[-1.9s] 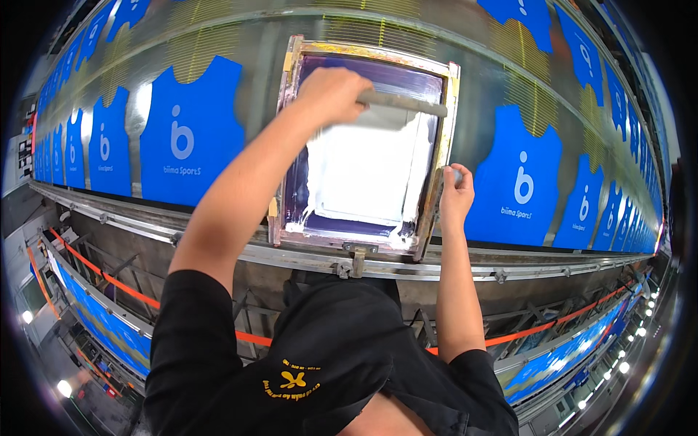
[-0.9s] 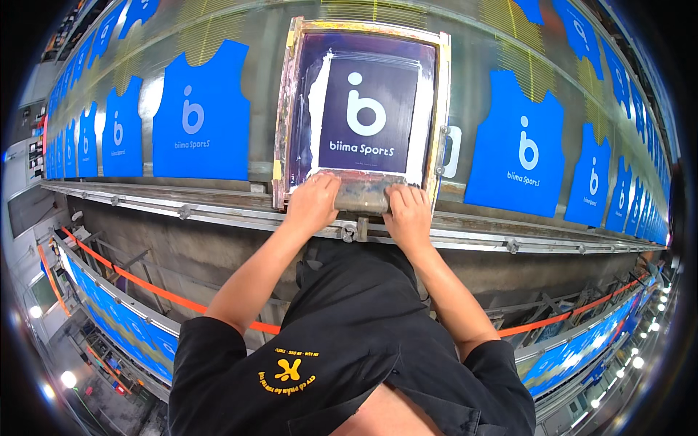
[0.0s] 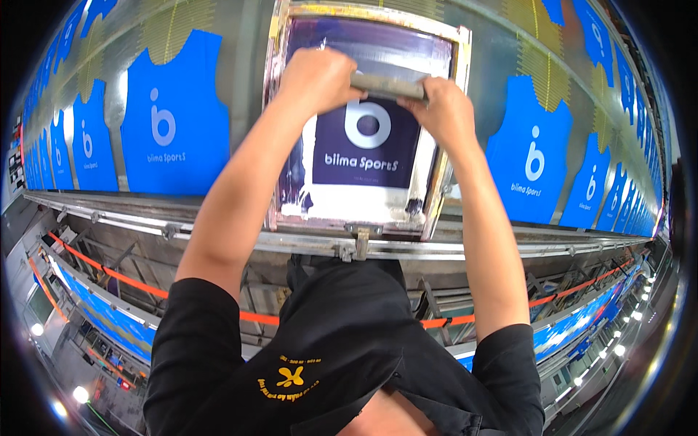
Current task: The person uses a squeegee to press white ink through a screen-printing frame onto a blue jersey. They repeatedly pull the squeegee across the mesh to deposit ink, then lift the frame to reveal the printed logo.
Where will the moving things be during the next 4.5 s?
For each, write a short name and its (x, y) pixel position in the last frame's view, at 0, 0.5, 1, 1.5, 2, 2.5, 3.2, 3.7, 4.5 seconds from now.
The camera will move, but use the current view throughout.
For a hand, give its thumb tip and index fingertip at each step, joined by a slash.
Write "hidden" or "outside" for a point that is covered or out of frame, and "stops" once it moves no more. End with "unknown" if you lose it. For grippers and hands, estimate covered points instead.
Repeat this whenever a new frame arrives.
wooden squeegee: (373, 86) (382, 85) (374, 231) (387, 244) (376, 107) (334, 198) (314, 251) (276, 233) (260, 88)
screen-printing frame: (364, 122) (364, 122) (364, 122) (364, 122) (364, 122) (368, 143) (339, 120) (308, 140) (278, 163)
left hand: (354, 95)/(341, 79) (370, 103)/(344, 79) (349, 237)/(340, 229) (376, 266)/(356, 242) (350, 124)/(340, 90) (309, 207)/(314, 188) (283, 259)/(295, 236) (243, 244)/(254, 218) (240, 102)/(226, 87)
right hand: (402, 101)/(420, 92) (413, 104)/(439, 98) (401, 239)/(407, 226) (399, 259)/(425, 250) (480, 166)/(479, 164) (466, 197)/(464, 191) (448, 169)/(446, 161) (392, 184)/(400, 178) (288, 97)/(317, 71)

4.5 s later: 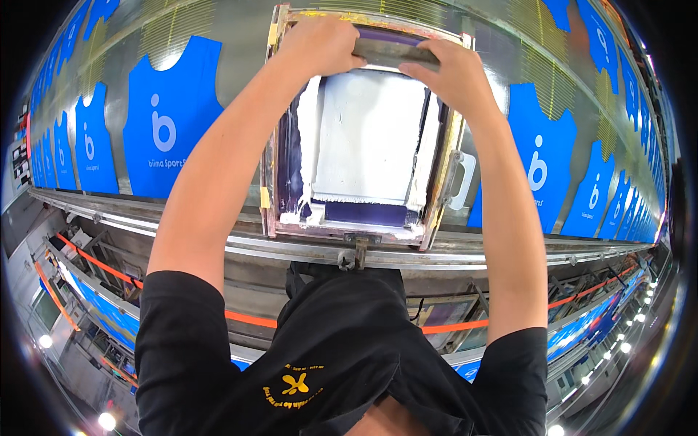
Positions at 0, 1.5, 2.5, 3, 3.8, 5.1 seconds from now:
wooden squeegee: (380, 53) (379, 67) (362, 199) (359, 192) (367, 136) (397, 175)
left hand: (357, 61)/(341, 48) (366, 80)/(342, 65) (340, 206)/(332, 191) (342, 212)/(325, 187) (344, 146)/(345, 126) (384, 170)/(403, 172)
right hand: (408, 63)/(425, 50) (404, 83)/(426, 71) (388, 208)/(399, 195) (384, 190)/(400, 178) (472, 142)/(472, 140) (466, 138)/(463, 137)

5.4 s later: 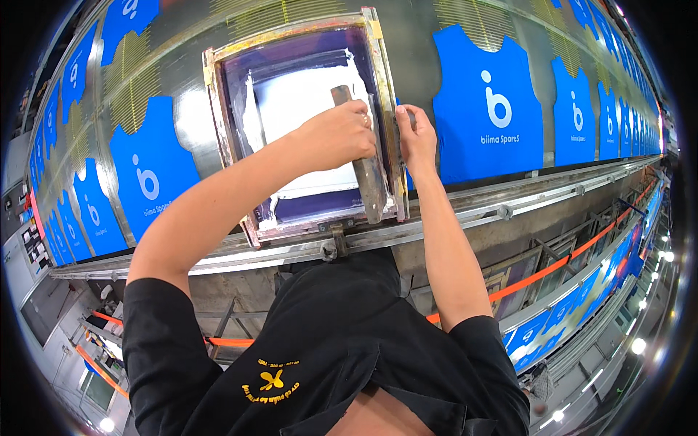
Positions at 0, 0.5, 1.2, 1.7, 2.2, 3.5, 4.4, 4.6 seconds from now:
wooden squeegee: (360, 155) (376, 161) (304, 166) (297, 63) (287, 64) (304, 144) (304, 109) (291, 62)
screen-printing frame: (309, 131) (312, 132) (319, 128) stops
left hand: (351, 147)/(358, 153) (367, 157)/(367, 162) (272, 174)/(285, 158) (277, 74)/(275, 62) (271, 82)/(259, 78) (287, 162)/(270, 153) (289, 132)/(274, 120) (277, 79)/(259, 73)
right hand: (398, 110)/(400, 112) (395, 111)/(403, 110) (397, 117)/(407, 113) (395, 112)/(407, 111) (319, 64)/(329, 48) (337, 149)/(344, 129) (332, 119)/(350, 98) (321, 63)/(340, 49)

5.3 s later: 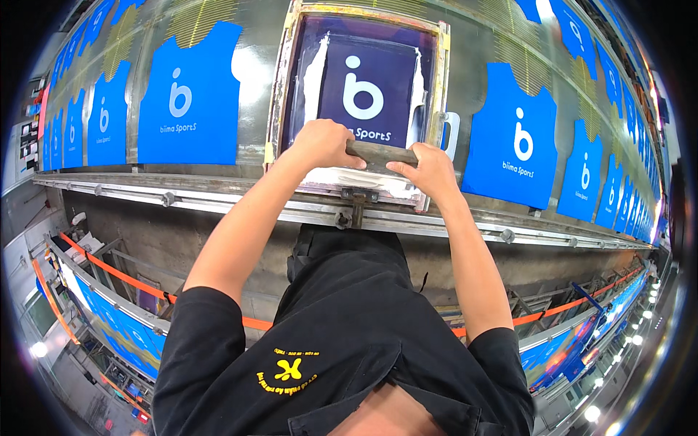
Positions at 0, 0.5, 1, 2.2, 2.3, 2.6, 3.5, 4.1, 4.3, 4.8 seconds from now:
wooden squeegee: (373, 156) (378, 67) (370, 51) (316, 147) (316, 135) (337, 25) (316, 139) (322, 110) (337, 9) (310, 139)
screen-printing frame: (362, 105) (362, 105) (366, 101) (327, 89) (329, 90) (327, 92) (322, 83) stops
left hand: (360, 168)/(341, 151) (354, 78)/(341, 62) (345, 61)/(347, 46) (271, 164)/(290, 138) (273, 149)/(292, 125) (308, 32)/(313, 20) (286, 141)/(286, 129) (296, 124)/(288, 110) (313, 28)/(303, 18) (279, 141)/(285, 125)
right hand: (388, 168)/(414, 159) (463, 108)/(465, 114) (453, 106)/(452, 110) (419, 102)/(423, 102) (420, 103)/(426, 103) (416, 104)/(424, 106) (350, 152)/(350, 131) (356, 123)/(363, 104) (361, 26)/(379, 19) (342, 150)/(348, 128)

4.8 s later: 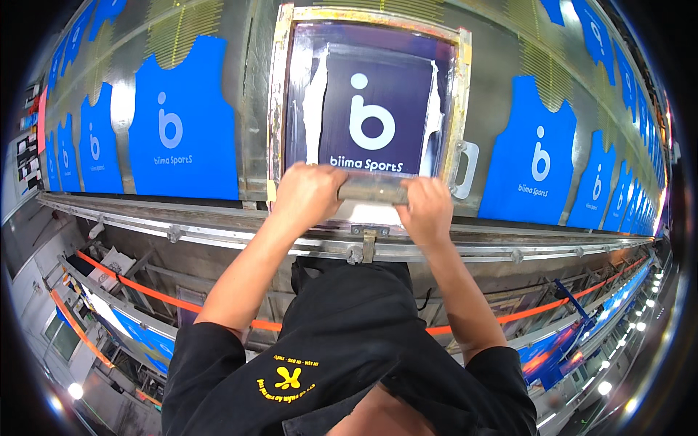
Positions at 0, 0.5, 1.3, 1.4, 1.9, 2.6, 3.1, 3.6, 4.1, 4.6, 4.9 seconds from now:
wooden squeegee: (369, 189) (381, 55) (371, 182) (381, 172) (394, 63) (352, 234) (311, 212) outside outside (256, 227) (318, 379)
screen-printing frame: (371, 120) (371, 120) (371, 120) (371, 120) (380, 121) (367, 138) (322, 108) outside (343, 97) stops
left hand: (339, 191)/(343, 175) (360, 71)/(348, 57) (362, 198)/(338, 170) (369, 182)/(348, 153) (368, 73)/(365, 57) (316, 239)/(332, 217) (275, 227)/(292, 200) outside outside (234, 227)/(236, 213) (285, 372)/(289, 364)
right hand: (397, 197)/(405, 180) (403, 71)/(422, 60) (392, 181)/(407, 169) (431, 153)/(436, 148) (470, 141)/(467, 141) (480, 139)/(478, 133) (432, 117)/(435, 113) outside outside (284, 235)/(281, 225) (342, 380)/(340, 378)

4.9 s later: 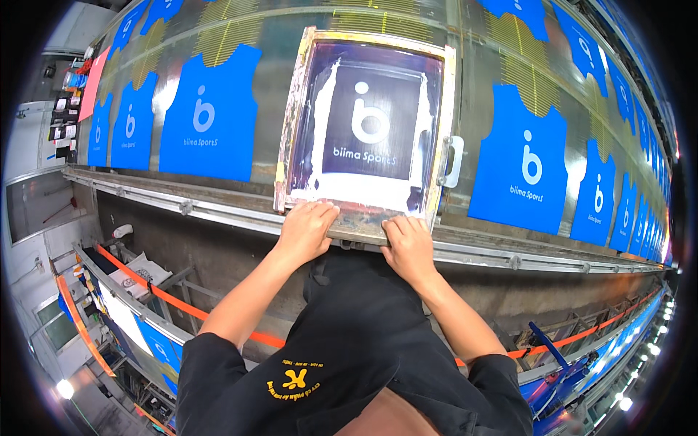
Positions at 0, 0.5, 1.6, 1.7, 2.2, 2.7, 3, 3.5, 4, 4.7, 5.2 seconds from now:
wooden squeegee: (358, 223) outside (322, 70) (327, 109) (284, 142) outside (117, 70) (360, 147) (425, 116) (437, 42) (433, 40)
screen-printing frame: (369, 129) (369, 129) (369, 129) (369, 129) (369, 129) (236, 9) (131, 78) (381, 99) (423, 82) (423, 84) (425, 77)
left hand: (323, 220)/(332, 199) outside (313, 73)/(309, 68) (318, 109)/(312, 103) (270, 144)/(267, 134) outside (113, 81)/(115, 70) (337, 151)/(355, 132) (404, 123)/(415, 110) (425, 45)/(422, 40) (422, 47)/(417, 41)
right hand: (382, 232)/(383, 212) outside (334, 73)/(338, 66) (341, 110)/(346, 101) (299, 136)/(319, 134) outside (141, 53)/(154, 53) (465, 109)/(468, 112) (470, 90)/(471, 92) (476, 94)/(480, 95) (444, 51)/(456, 49)

